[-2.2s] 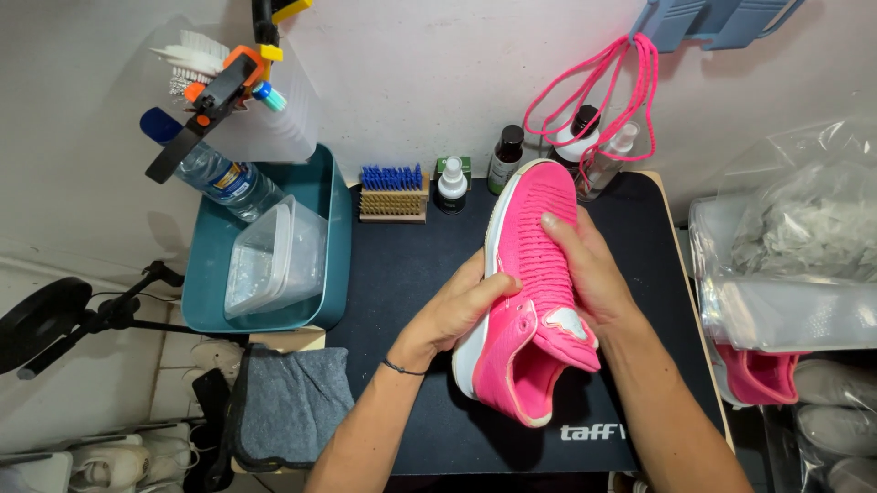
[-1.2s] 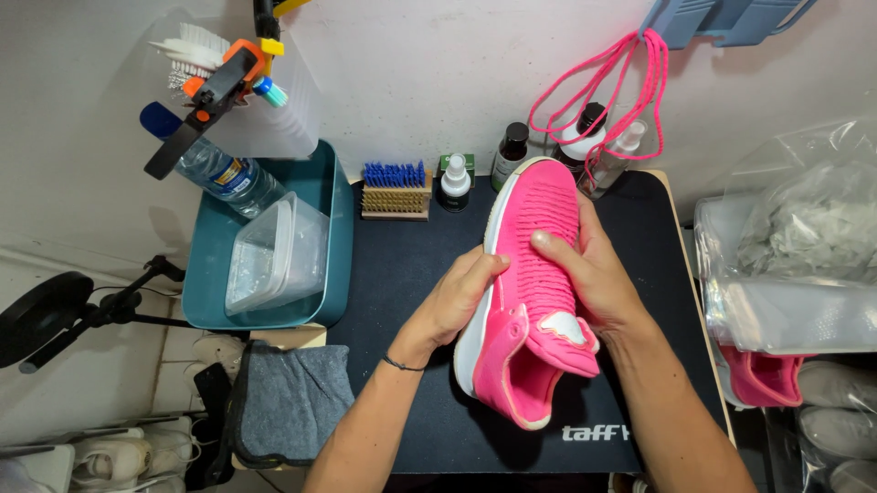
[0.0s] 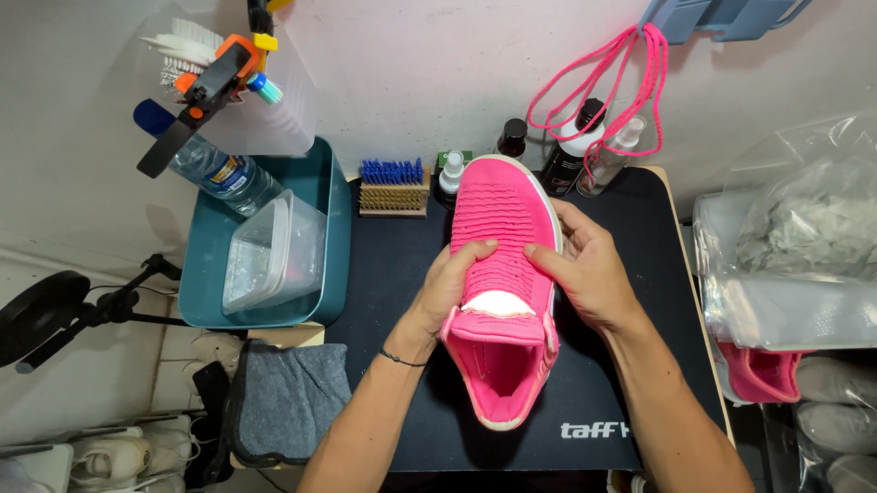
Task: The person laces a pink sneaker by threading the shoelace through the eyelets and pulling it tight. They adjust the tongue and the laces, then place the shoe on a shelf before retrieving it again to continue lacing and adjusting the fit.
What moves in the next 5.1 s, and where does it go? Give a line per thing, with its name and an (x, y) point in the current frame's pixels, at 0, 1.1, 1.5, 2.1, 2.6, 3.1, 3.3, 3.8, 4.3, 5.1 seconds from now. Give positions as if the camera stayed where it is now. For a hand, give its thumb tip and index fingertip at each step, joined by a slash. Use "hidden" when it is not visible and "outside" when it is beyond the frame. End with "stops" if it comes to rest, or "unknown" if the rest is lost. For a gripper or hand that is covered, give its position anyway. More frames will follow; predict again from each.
pink sneaker with white sole: (502, 288) (492, 290) (499, 294) (497, 323) (497, 333) (500, 353) stops
pink shoelace: (608, 92) (608, 92) (608, 92) (608, 92) (608, 92) (608, 92) (608, 92) (599, 91) (585, 51) (523, 209)
left hand: (514, 240)/(512, 230) (512, 243)/(519, 244) (515, 243)/(528, 252) (528, 273)/(529, 266) (534, 297)/(531, 280) (522, 302)/(520, 304) (534, 232)/(540, 218) (546, 162)/(561, 146) (501, 116)/(512, 92) (512, 205)/(513, 214)
right hand: (516, 247)/(521, 200) (523, 263)/(545, 177) (524, 253)/(546, 186) (549, 221)/(540, 211) (560, 231)/(564, 252) (564, 253)/(571, 262) (637, 159)/(626, 149) (659, 33)/(655, 40) (615, 20)/(611, 15) (567, 185)/(556, 179)

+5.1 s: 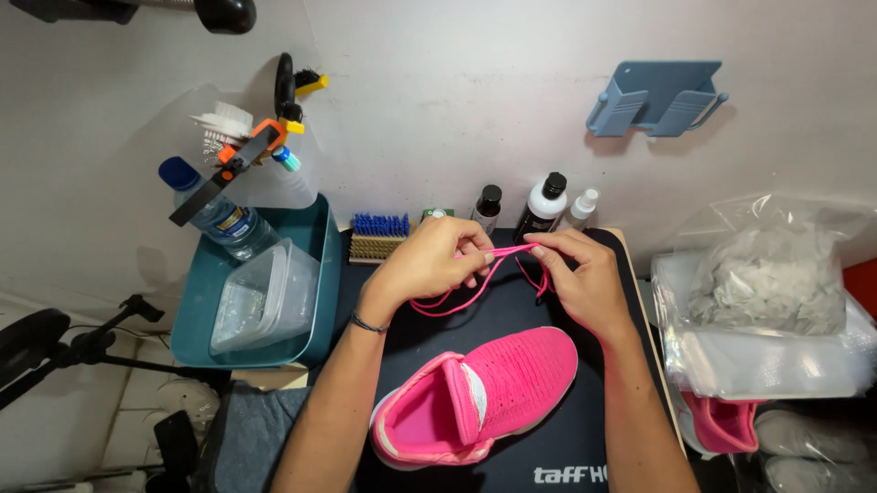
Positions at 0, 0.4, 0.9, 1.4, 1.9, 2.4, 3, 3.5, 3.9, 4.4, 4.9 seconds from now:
pink shoelace: (496, 263) (512, 289) (505, 292) (503, 297) (497, 299) (523, 286) (528, 286) (491, 294) (493, 296) (500, 298) (517, 297)
left hand: (485, 259)/(487, 267) (474, 292)/(471, 299) (453, 291)/(457, 290) (447, 284)/(452, 285) (450, 288)/(453, 289) (447, 285)/(452, 280) (441, 290)/(455, 297) (457, 324)/(475, 287) (481, 329)/(485, 327) (489, 337)/(498, 321) (490, 364)/(501, 365)
right hand: (533, 243)/(523, 238) (561, 245)/(548, 248) (560, 273)/(554, 276) (547, 270)/(540, 275) (527, 274)/(528, 277) (618, 227)/(612, 227) (677, 231)/(666, 234) (528, 276)/(520, 267) (525, 289)/(522, 288) (529, 289)/(527, 284) (534, 340)/(529, 340)

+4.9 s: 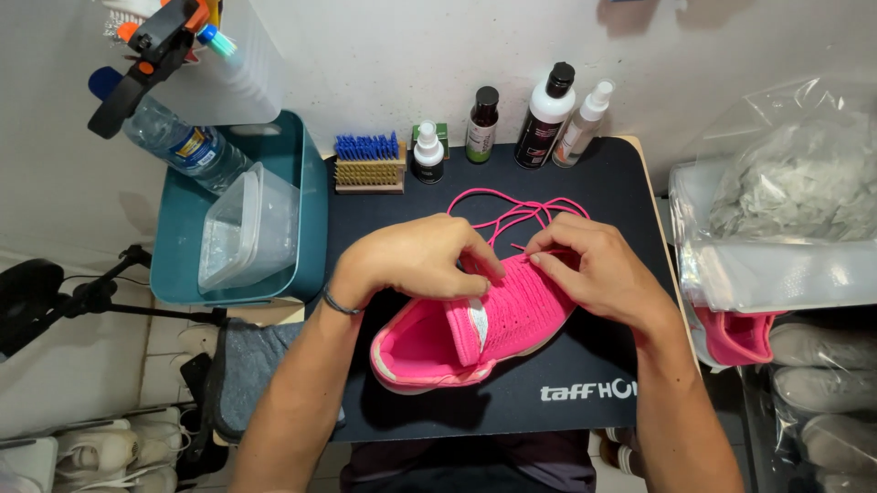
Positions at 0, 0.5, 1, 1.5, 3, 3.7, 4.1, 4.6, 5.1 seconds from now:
pink sneaker with white sole: (477, 325) (474, 325) (473, 325) (480, 321) (480, 321) (477, 335) (475, 342) stops
pink shoelace: (518, 215) (528, 215) (530, 216) (517, 218) (522, 228) (519, 230) (517, 232) stops
left hand: (485, 284)/(499, 286) (504, 275)/(508, 269) (502, 274)/(505, 264) (495, 260)/(451, 262) (480, 246)/(505, 292) (474, 281)/(518, 306) (471, 300)/(517, 299) (469, 308)/(510, 307) (467, 311)/(510, 309)
right hand: (536, 258)/(530, 258) (536, 272)/(538, 270) (530, 271)/(535, 274) (533, 268)/(534, 269) (545, 285)/(545, 288) (557, 297)/(558, 302) (559, 301)/(557, 304) stops

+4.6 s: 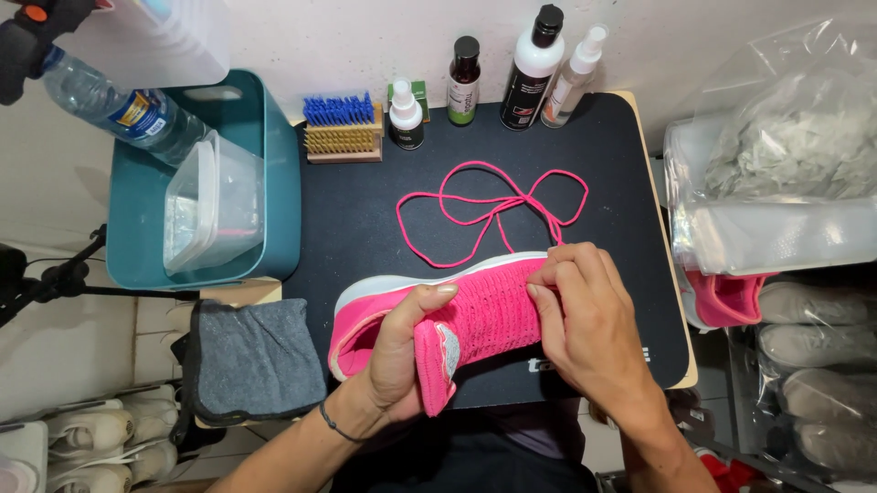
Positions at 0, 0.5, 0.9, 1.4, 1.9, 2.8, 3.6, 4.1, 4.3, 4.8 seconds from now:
pink sneaker with white sole: (459, 323) (460, 323) (459, 322) (462, 320) (462, 318) (453, 300) (454, 299) stops
left hand: (450, 287)/(496, 283) (448, 291)/(496, 286) (450, 297)/(496, 289) (456, 301)/(512, 289) (454, 299)/(510, 287) (421, 238)/(456, 280) (414, 225)/(470, 267) (441, 310)/(478, 276) (417, 315)/(407, 292) (474, 221)/(466, 215)
right hand: (540, 281)/(541, 286) (544, 280)/(546, 283) (543, 273)/(541, 278) (527, 290)/(537, 279) (517, 291)/(526, 281) (463, 291)/(457, 289) (460, 280)/(446, 272) (516, 249)/(503, 234) (525, 237)/(519, 241) (563, 177)/(557, 170)

